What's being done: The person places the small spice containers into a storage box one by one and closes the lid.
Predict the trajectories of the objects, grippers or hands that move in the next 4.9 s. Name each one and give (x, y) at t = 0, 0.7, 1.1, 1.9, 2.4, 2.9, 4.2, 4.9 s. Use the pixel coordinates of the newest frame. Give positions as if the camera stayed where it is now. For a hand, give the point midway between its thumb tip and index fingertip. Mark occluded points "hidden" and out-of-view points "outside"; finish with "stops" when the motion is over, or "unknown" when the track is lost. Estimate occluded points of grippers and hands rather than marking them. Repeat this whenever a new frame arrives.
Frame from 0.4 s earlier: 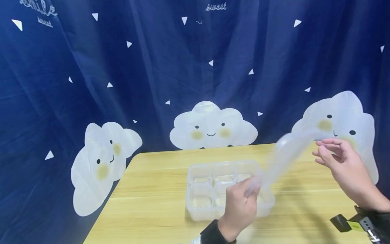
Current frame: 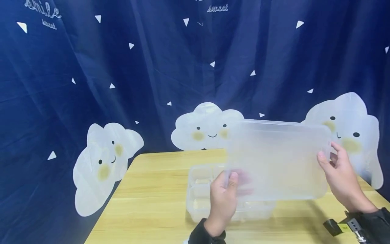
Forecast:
translucent plastic storage box lid: (277, 160) (249, 158) (239, 168) (231, 184) stops
left hand: (239, 174) (194, 157) (189, 165) (187, 183) (188, 184) (189, 184) (190, 168) (194, 165)
right hand: (327, 147) (300, 145) (278, 152) (264, 170) (262, 173) (261, 175) (254, 158) (246, 161)

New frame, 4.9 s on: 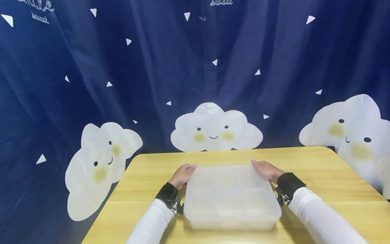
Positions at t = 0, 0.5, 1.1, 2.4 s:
left hand: (194, 169) (179, 163) (218, 196) unknown
right hand: (249, 165) (274, 155) (248, 191) (242, 197)

